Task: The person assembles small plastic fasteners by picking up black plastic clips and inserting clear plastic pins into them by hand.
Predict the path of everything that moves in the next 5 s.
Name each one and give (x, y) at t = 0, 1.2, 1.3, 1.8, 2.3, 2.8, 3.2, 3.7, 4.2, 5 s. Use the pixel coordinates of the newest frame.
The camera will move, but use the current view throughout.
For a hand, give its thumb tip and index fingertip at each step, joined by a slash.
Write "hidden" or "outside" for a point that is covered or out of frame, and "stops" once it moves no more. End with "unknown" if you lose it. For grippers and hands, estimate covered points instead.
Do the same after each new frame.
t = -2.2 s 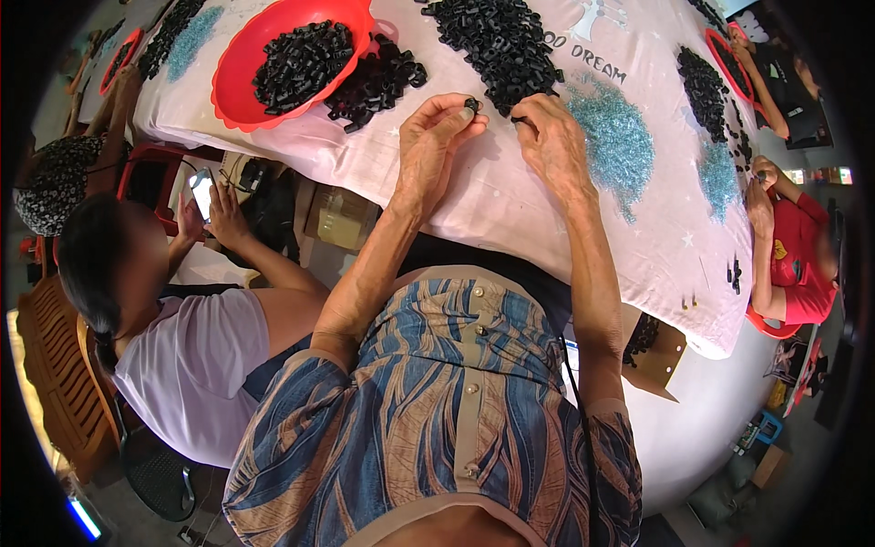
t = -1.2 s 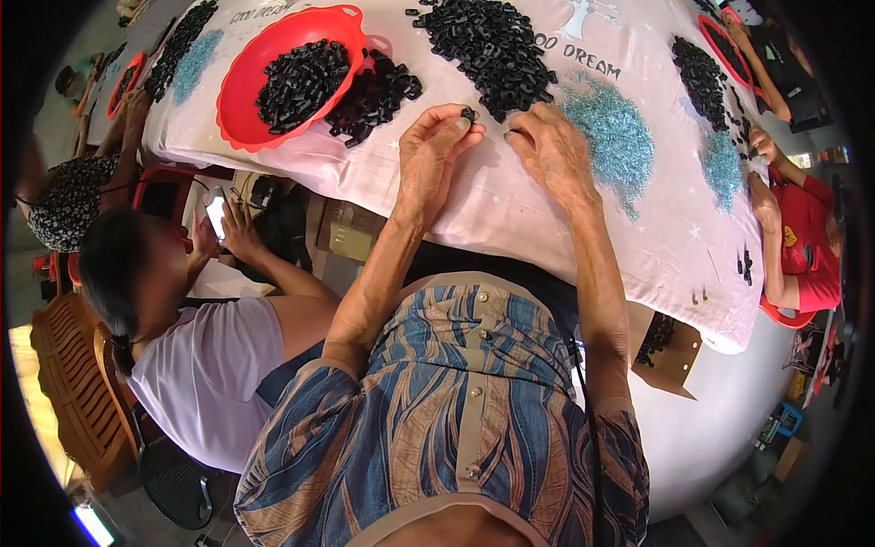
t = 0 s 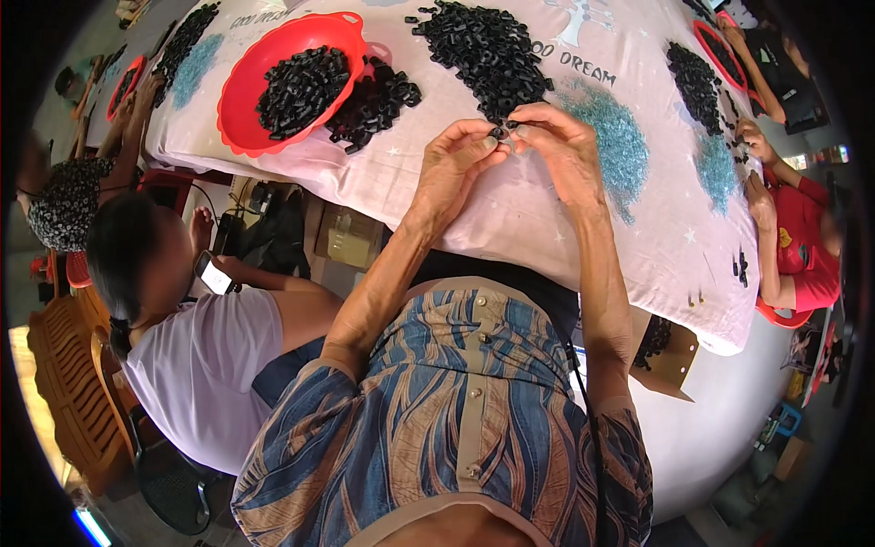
black plastic clip: (513, 124) (506, 133) (506, 134) (504, 132) (505, 128) (505, 131) (501, 132) stops
right hand: (521, 130)/(514, 117) (517, 136)/(512, 125) (517, 136)/(510, 125) (513, 135)/(506, 123) (514, 132)/(508, 121) (515, 131)/(511, 122) (512, 131)/(505, 122) (511, 132)/(504, 123) (510, 132)/(506, 124) (498, 151)/(498, 122)

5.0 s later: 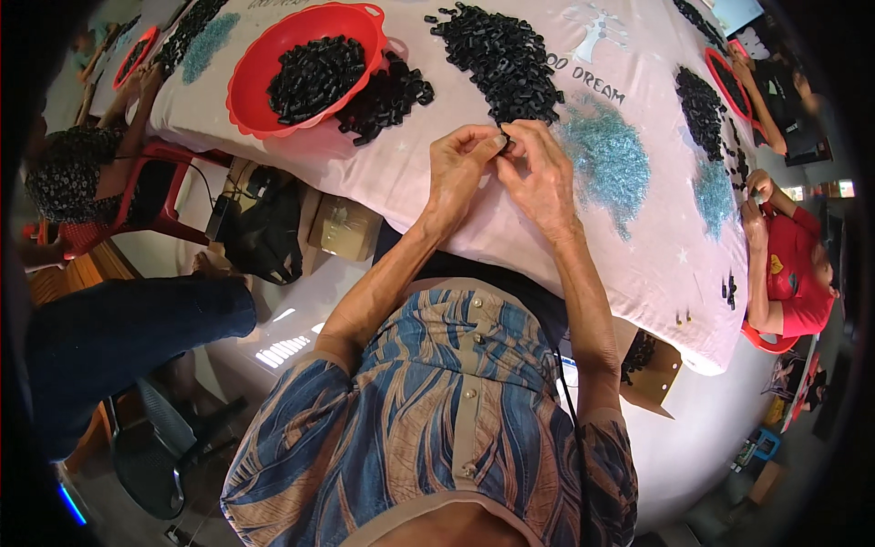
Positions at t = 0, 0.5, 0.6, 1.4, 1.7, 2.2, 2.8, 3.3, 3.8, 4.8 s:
right hand: (505, 157)/(509, 129) (505, 159)/(508, 131) (505, 157)/(507, 131) (517, 145)/(512, 134) (520, 145)/(516, 135) (519, 145)/(516, 135) (518, 145)/(517, 141) (517, 149)/(516, 142) (517, 147)/(516, 140) (500, 158)/(504, 132)

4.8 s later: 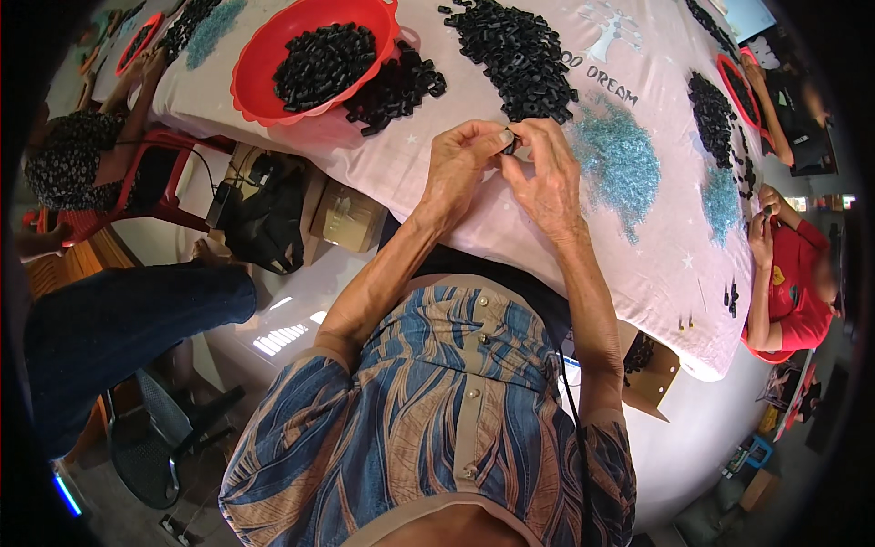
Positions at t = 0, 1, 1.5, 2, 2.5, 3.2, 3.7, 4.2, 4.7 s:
left hand: (506, 136)/(507, 136) (511, 150)/(514, 147) (508, 157)/(517, 154) (507, 154)/(518, 152) (513, 156)/(520, 149) (517, 141)/(514, 142) (499, 124)/(506, 140) (503, 129)/(508, 138) (510, 138)/(510, 133)
right hand: (511, 155)/(517, 129) (512, 162)/(522, 136) (510, 166)/(521, 144) (508, 161)/(522, 147) (509, 160)/(524, 144) (521, 152)/(533, 130) (505, 152)/(525, 140) (506, 154)/(523, 145) (509, 153)/(521, 130)

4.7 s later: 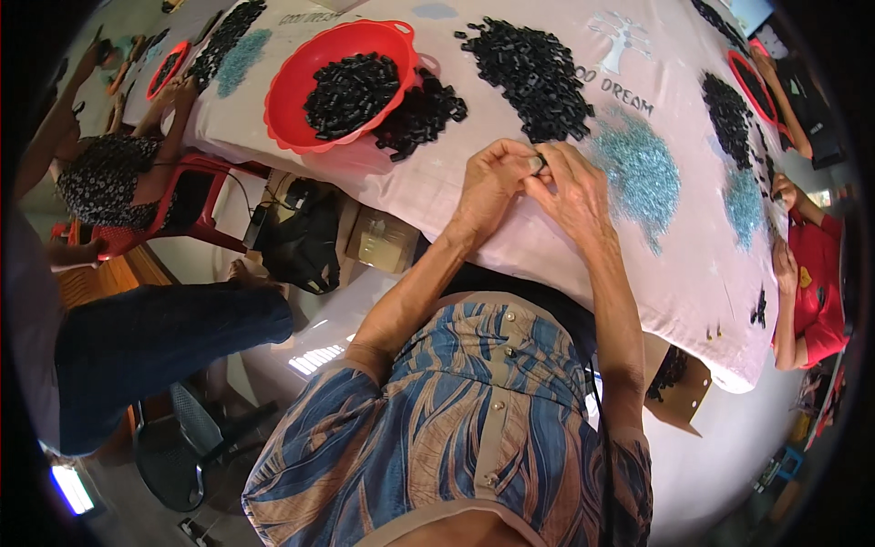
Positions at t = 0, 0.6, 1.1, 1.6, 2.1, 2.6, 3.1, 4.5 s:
left hand: (533, 159)/(533, 154) (343, 89)/(338, 81) (515, 153)/(533, 140) (506, 156)/(523, 138) (508, 148)/(536, 125) (490, 143)/(520, 124) (536, 159)/(564, 141) (574, 149)/(587, 135)
right hand: (533, 173)/(542, 150) (559, 153)/(562, 141) (602, 142)/(602, 131) (603, 140)/(604, 129) (601, 141)/(601, 129) (600, 143)/(599, 131) (600, 142)/(599, 131) (629, 142)/(628, 132)

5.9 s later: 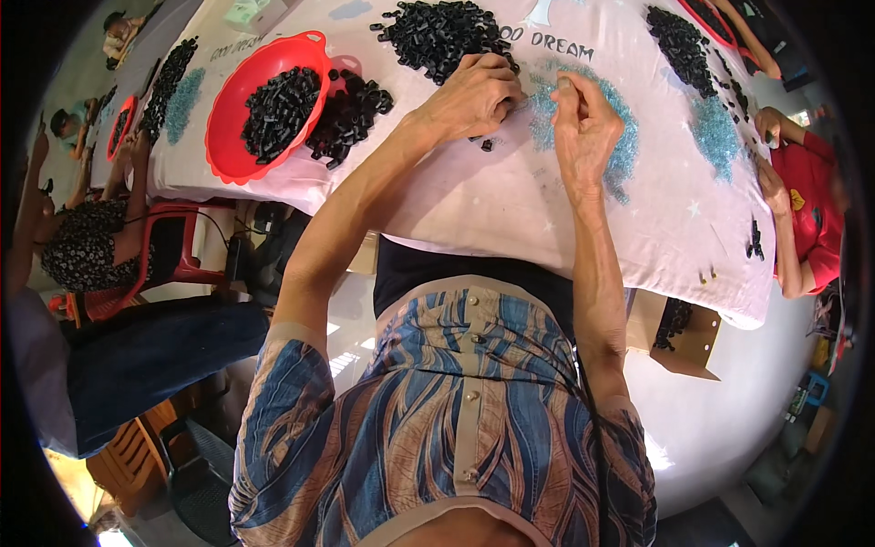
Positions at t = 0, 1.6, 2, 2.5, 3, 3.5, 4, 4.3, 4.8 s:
black plastic clip: hidden hidden hidden (473, 156) (483, 150) (492, 158) (490, 153) (486, 153) (437, 130)
clear plastic pin: (550, 85) (533, 88) (529, 91) (509, 156) (504, 144) (497, 153) (496, 153) (490, 156) hidden
left hand: (497, 105)/(514, 99) (497, 169)/(503, 152) (483, 166)/(494, 152) (472, 167)/(472, 144) (481, 164)/(482, 148) (485, 167)/(483, 156) (481, 162)/(480, 153) (479, 160)/(478, 151) (431, 137)/(435, 125)
right hand: (565, 91)/(561, 82) (545, 93)/(542, 86) (540, 102)/(535, 94) (527, 170)/(518, 154) (519, 155)/(509, 141) (504, 152)/(498, 134) (503, 152)/(495, 139) (499, 158)/(489, 144) (518, 151)/(510, 138)

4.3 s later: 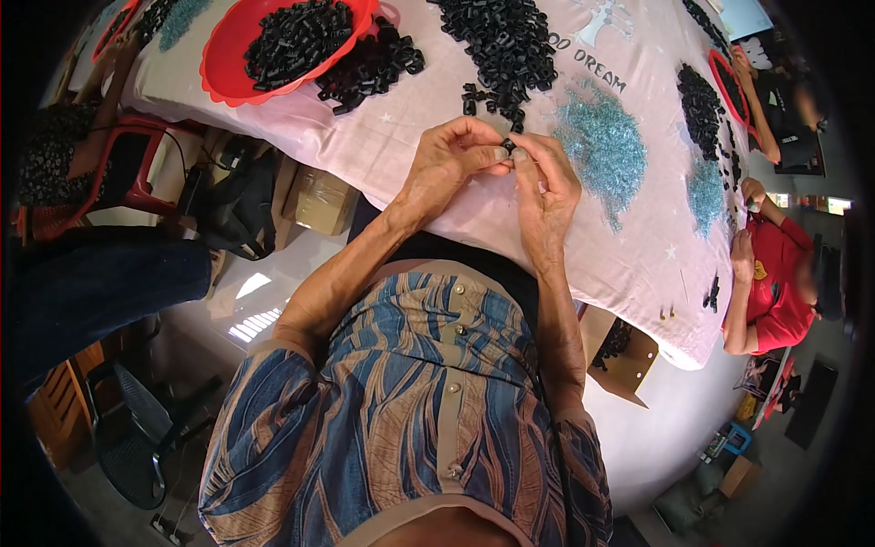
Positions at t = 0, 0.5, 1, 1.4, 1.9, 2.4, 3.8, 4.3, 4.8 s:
black plastic clip: (507, 146) (466, 107) (459, 102) (470, 106) (489, 116) (492, 121) stops
black plastic clip: hidden (487, 151) (491, 145) (515, 132) (512, 120) (502, 126) stops
left hand: (499, 150)/(500, 141) (458, 113)/(466, 102) (449, 108)/(457, 99) (460, 113)/(468, 103) (485, 125)/(493, 114) (486, 125)/(494, 116) (485, 121)/(491, 116) (487, 128)/(492, 118) (493, 131)/(496, 125)
right hand: (520, 155)/(516, 139) (537, 154)/(533, 139) (488, 153)/(499, 148) (522, 140)/(520, 129) (521, 127)/(518, 113) (514, 129)/(510, 117) (516, 120)/(511, 107) (514, 121)/(510, 109) (513, 124)/(511, 115)

